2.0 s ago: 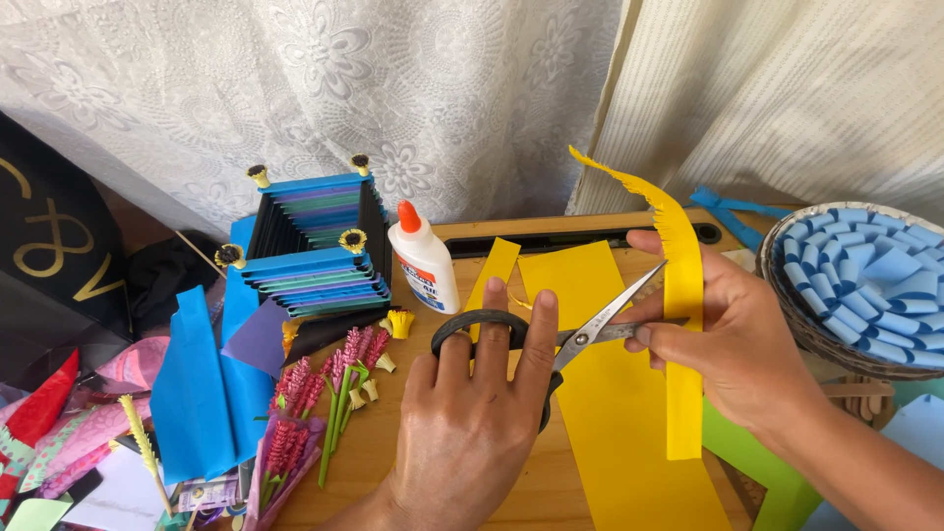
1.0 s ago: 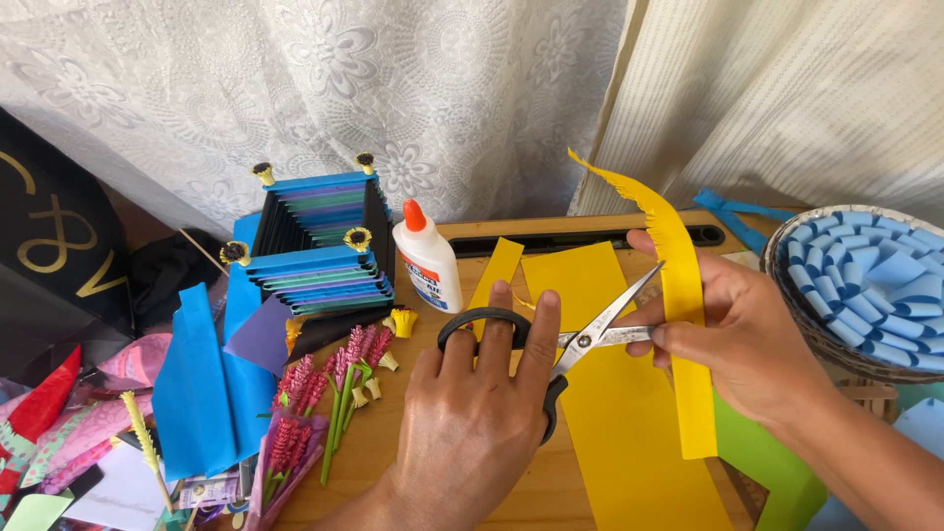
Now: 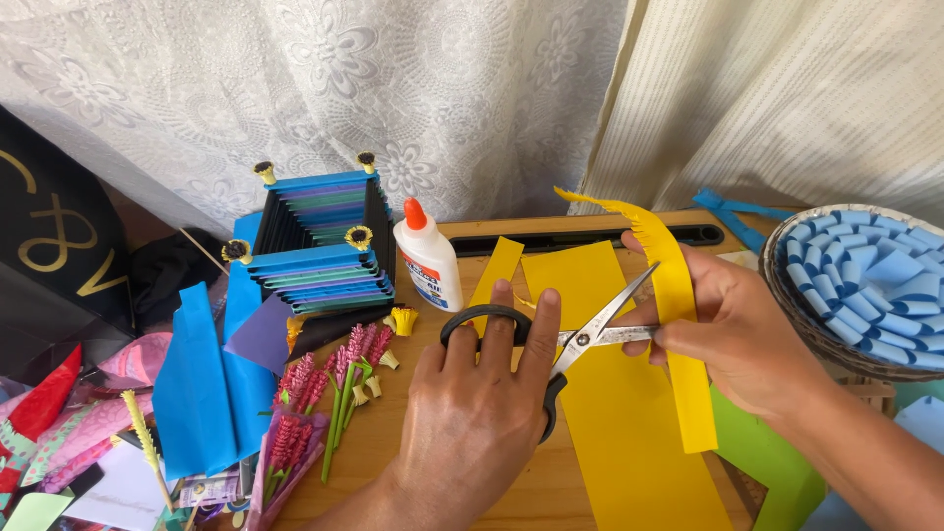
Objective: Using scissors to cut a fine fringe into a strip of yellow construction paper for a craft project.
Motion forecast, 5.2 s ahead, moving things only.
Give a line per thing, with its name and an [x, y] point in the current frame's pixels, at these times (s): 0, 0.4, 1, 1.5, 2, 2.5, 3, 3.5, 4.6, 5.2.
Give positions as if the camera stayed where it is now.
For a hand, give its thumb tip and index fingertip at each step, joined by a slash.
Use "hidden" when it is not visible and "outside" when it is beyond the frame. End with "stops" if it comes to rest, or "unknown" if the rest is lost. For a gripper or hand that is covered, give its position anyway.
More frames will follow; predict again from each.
black-handled scissors: [581, 339] [580, 338] [577, 337] [577, 341] [577, 343] [575, 343] [574, 345] [561, 334] [539, 292] [541, 293]
fringed yellow paper strip: [674, 283] [674, 280] [671, 282] [669, 282] [665, 285] [663, 285] [656, 286] [698, 274] [706, 265] [724, 253]
left hand: [519, 350]/[552, 295] [520, 354]/[551, 292] [516, 359]/[548, 291] [518, 364]/[547, 295] [516, 367]/[548, 298] [514, 367]/[545, 298] [513, 370]/[545, 300] [532, 401]/[523, 315] [551, 394]/[538, 303] [549, 394]/[549, 309]
right hand: [655, 341]/[622, 242] [655, 332]/[624, 239] [656, 334]/[616, 256] [648, 337]/[617, 259] [645, 345]/[612, 254] [638, 341]/[612, 259] [633, 344]/[611, 265] [674, 282]/[642, 224] [661, 313]/[636, 240] [670, 302]/[664, 200]

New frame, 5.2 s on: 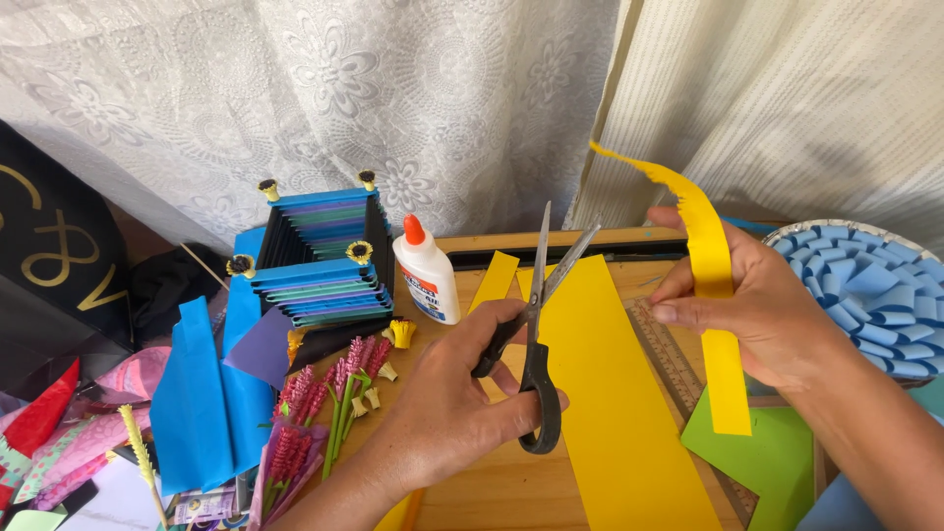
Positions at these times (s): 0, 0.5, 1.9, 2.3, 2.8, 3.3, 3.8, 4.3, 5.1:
black-handled scissors: [535, 304] [548, 320] [571, 355] [576, 356] [554, 335] [555, 334] [557, 340] [563, 349] [563, 352]
fringed yellow paper strip: [710, 265] [717, 274] [663, 292] [632, 296] [656, 277] [649, 285] [644, 289] [656, 296] [668, 303]
left hand: [544, 400]/[543, 319] [565, 402]/[562, 347] [532, 429]/[560, 366] [536, 429]/[567, 363] [540, 411]/[559, 356] [550, 417]/[565, 363] [549, 423]/[567, 364] [549, 432]/[565, 380] [545, 432]/[564, 379]
right hand: [659, 313]/[653, 216] [659, 303]/[646, 226] [669, 305]/[637, 258] [649, 331]/[622, 282] [665, 294]/[655, 268] [676, 272]/[651, 281] [662, 283]/[645, 283] [735, 248]/[668, 303] [688, 283]/[686, 311]

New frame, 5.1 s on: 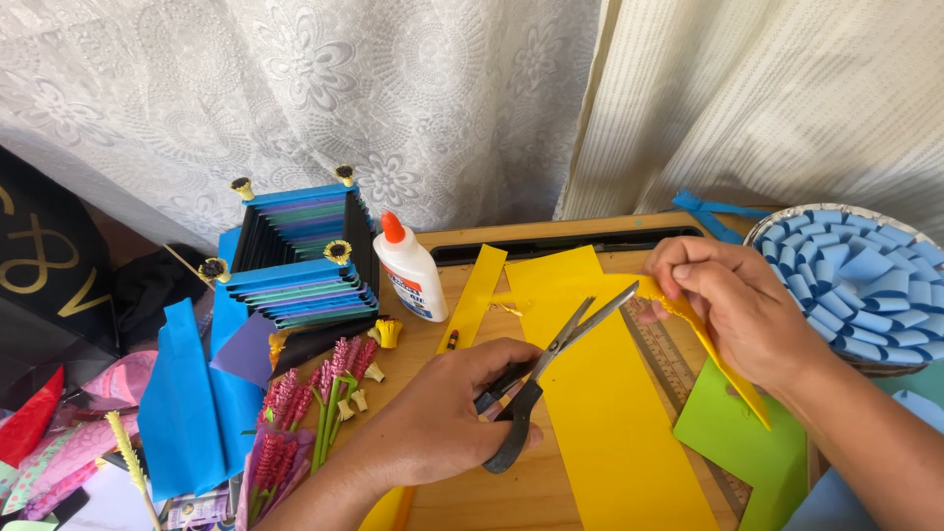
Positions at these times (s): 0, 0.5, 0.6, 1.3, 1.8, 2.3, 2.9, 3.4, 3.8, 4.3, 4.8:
black-handled scissors: [552, 351] [552, 352] [552, 350] [535, 324] [541, 327] [500, 305] [517, 317] [528, 376] [545, 365] [552, 371] [555, 372]
fringed yellow paper strip: [659, 296] [640, 280] [645, 284] [593, 342] [592, 349] [600, 321] [609, 315] [635, 265] [620, 286] [601, 298] [593, 307]
left hand: [534, 434]/[554, 378] [528, 432]/[545, 379] [524, 428]/[546, 381] [552, 372]/[539, 320] [550, 377]/[544, 334] [536, 356]/[525, 314] [551, 384]/[543, 329] [457, 447]/[515, 376] [467, 431]/[532, 357] [473, 435]/[539, 357] [477, 438]/[543, 356]
right hand: [679, 275]/[677, 305] [653, 289]/[638, 256] [659, 286]/[643, 256] [570, 354]/[592, 346] [558, 375]/[585, 349] [592, 341]/[586, 317] [625, 321]/[599, 297] [650, 325]/[644, 259] [656, 328]/[625, 296] [636, 349]/[609, 309] [628, 352]/[600, 317]

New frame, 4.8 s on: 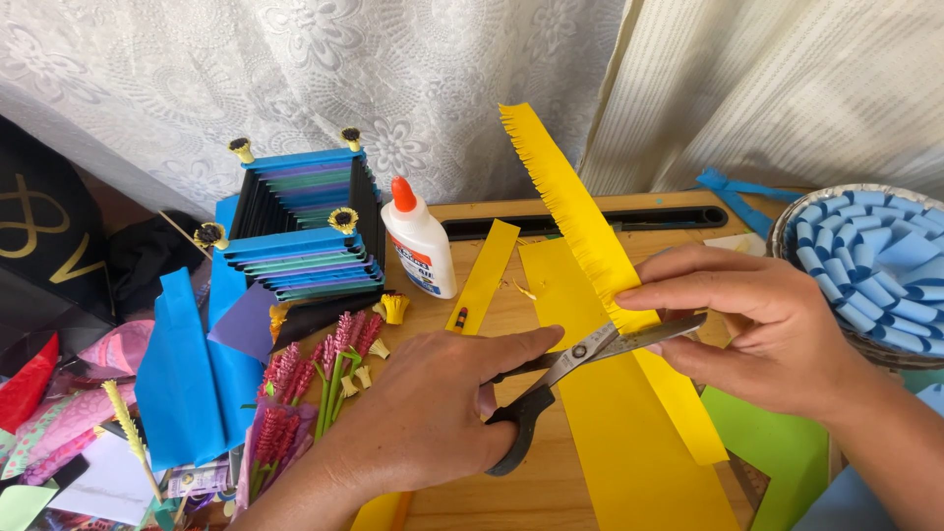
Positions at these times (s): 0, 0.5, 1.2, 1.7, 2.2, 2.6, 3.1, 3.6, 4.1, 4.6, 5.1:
fringed yellow paper strip: [619, 286] [618, 287] [617, 290] [617, 289] [621, 287] [627, 278] [634, 270] [634, 267] [621, 281] [618, 284] [619, 289]
left hand: [492, 421]/[562, 336] [490, 421]/[560, 338] [486, 417]/[560, 336] [492, 411]/[558, 337] [488, 417]/[556, 330] [489, 408]/[545, 323] [489, 413]/[542, 327] [493, 423]/[556, 332] stops
right hand: [654, 335]/[628, 297] [657, 335]/[626, 298] [650, 338]/[624, 300] [644, 341]/[624, 300] [666, 333]/[630, 263] [657, 322]/[632, 263] [667, 320]/[646, 245] [667, 324]/[648, 237] [663, 334]/[627, 255] [652, 333]/[621, 257] [650, 332]/[621, 256]

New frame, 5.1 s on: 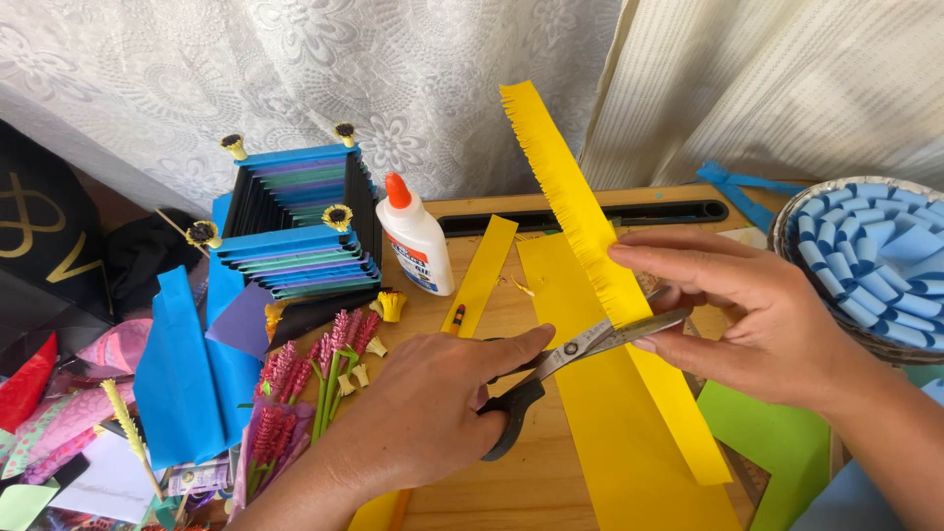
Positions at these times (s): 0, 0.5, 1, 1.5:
fringed yellow paper strip: [617, 286] [617, 290] [637, 271] [620, 267]
right hand: [648, 330]/[618, 252] [644, 331]/[616, 254] [662, 312]/[634, 249] [662, 324]/[626, 251]

